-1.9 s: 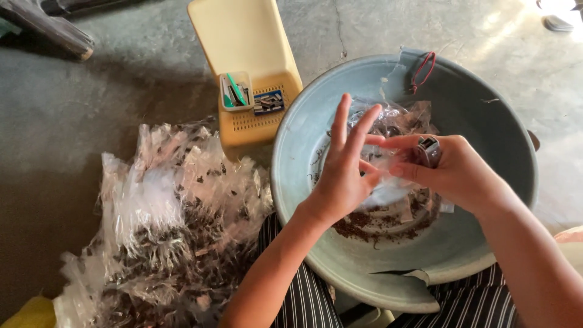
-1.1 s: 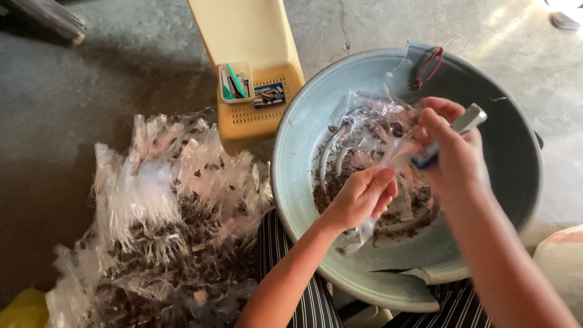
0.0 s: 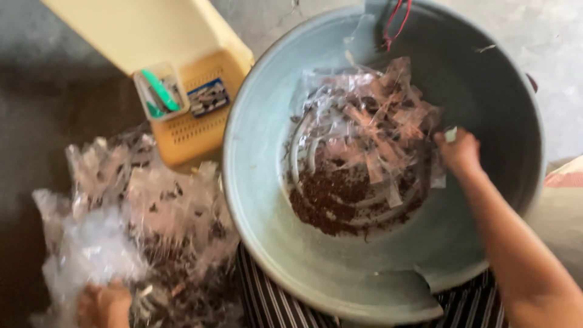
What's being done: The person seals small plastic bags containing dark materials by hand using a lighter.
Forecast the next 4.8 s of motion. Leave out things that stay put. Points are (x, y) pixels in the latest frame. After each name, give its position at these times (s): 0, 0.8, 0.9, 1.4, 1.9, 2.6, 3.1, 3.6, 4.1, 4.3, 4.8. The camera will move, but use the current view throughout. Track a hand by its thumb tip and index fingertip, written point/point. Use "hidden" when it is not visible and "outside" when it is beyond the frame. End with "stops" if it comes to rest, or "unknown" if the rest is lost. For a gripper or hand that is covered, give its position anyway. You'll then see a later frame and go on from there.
silver and blue stapler: (451, 138) (478, 140) (495, 148) (543, 177) (519, 170) (462, 165) (486, 152) (529, 158) (446, 162) (450, 151) (415, 198)
bunch of small clear plastic bags: (438, 166) (425, 136) (439, 141) (468, 150) (456, 170) (421, 173) (416, 171) (449, 154) (393, 185) (385, 173) (366, 186)
left hand: (114, 277)/(83, 288) (321, 180)/(320, 178) (327, 185)/(314, 181) (334, 171)/(328, 175) (344, 197)/(362, 179) (376, 159)/(361, 136) (396, 191)/(404, 187) (353, 176)/(349, 180) (383, 167)/(373, 151) (373, 174)/(372, 164) (355, 156)/(363, 161)
right hand: (437, 135)/(449, 140) (448, 134)/(445, 133) (463, 138)/(469, 137) (502, 148)/(509, 149) (476, 157)/(476, 153) (424, 169)/(420, 156) (445, 149)/(444, 148) (483, 146)/(488, 147) (408, 166)/(399, 149) (407, 155)/(411, 146) (381, 200)/(380, 204)

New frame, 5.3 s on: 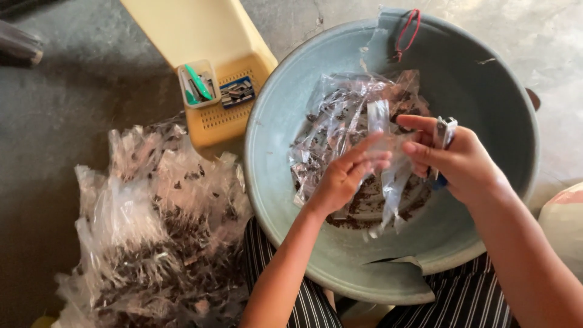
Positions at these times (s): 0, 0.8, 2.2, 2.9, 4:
silver and blue stapler: (442, 146) (510, 143) (474, 165) (427, 161) (388, 143)
bunch of small clear plastic bags: (392, 178) (431, 157) (419, 175) (380, 178) (356, 187)
left hand: (376, 165)/(379, 133) (338, 186)/(332, 186) (350, 192)/(349, 195) (377, 176)/(364, 150) (365, 182)/(370, 192)
right hand: (406, 150)/(399, 123) (461, 145)/(468, 148) (433, 163)/(437, 161) (390, 173)/(381, 155) (378, 113)/(366, 142)

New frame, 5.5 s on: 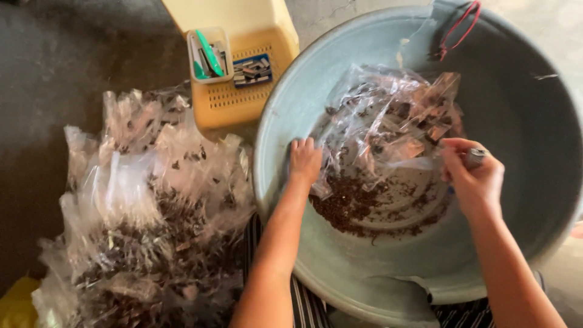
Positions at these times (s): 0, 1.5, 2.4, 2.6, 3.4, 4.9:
silver and blue stapler: (472, 159) (499, 171) (448, 178) (443, 179) (537, 184) (543, 188)
bunch of small clear plastic bags: (417, 163) (423, 158) (395, 186) (395, 186) (446, 162) (448, 158)
left hand: (316, 154)/(318, 157) (307, 168)/(309, 161) (394, 179)/(385, 140) (402, 195)/(400, 149) (333, 187)/(324, 177) (330, 132)/(344, 105)
right hand: (446, 149)/(444, 146) (452, 160)/(457, 159) (406, 182)/(398, 162) (402, 192)/(398, 196) (481, 174)/(494, 178) (481, 180)/(490, 183)

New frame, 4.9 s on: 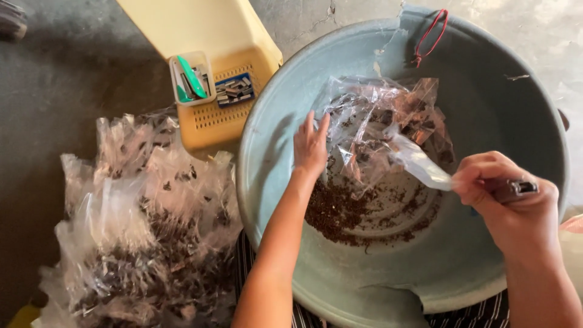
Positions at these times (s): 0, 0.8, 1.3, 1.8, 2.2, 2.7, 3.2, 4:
silver and blue stapler: (514, 190) (467, 211) (439, 207) (446, 197) (379, 199) (427, 152) (443, 162) (463, 174)
bunch of small clear plastic bags: (421, 164) (394, 206) (375, 224) (371, 211) (342, 192) (308, 222) (119, 228) hidden
left hand: (315, 141)/(326, 114) (345, 185)/(350, 174) (354, 246)/(367, 246) (367, 235)/(375, 248) (328, 203)/(343, 222) (288, 261)/(295, 251) (123, 262)/(94, 255) (419, 110)/(413, 72)
right hand: (454, 184)/(463, 187) (419, 209)/(422, 209) (390, 213)/(392, 203) (392, 196)/(399, 197) (376, 162)/(352, 169) (420, 109)/(408, 148) (390, 176)/(386, 162) (436, 172)/(435, 172)

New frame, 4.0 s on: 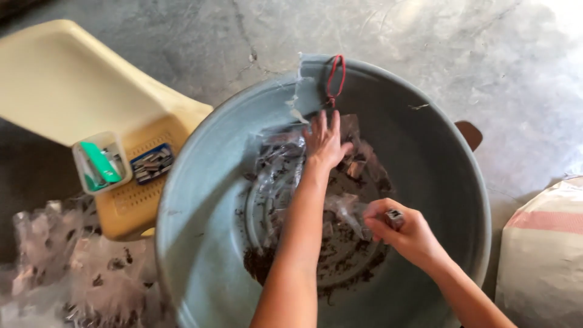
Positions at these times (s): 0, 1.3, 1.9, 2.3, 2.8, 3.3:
silver and blue stapler: (394, 220) (411, 235) (348, 322) outside (375, 307) (374, 275)
small clear plastic bag: (348, 212) (360, 254) (307, 323) outside outside (322, 314)
small clear plastic bag: hidden (303, 174) (253, 240) (258, 246) (244, 286) outside
left hand: (351, 146)/(335, 112) (292, 190)/(292, 191) (264, 241)/(274, 225) (282, 251)/(281, 235) (245, 284)/(253, 282) outside
right hand: (368, 221)/(368, 220) (373, 228)/(372, 227) (318, 308)/(303, 313) outside (314, 309)/(313, 292) (315, 278)/(325, 264)

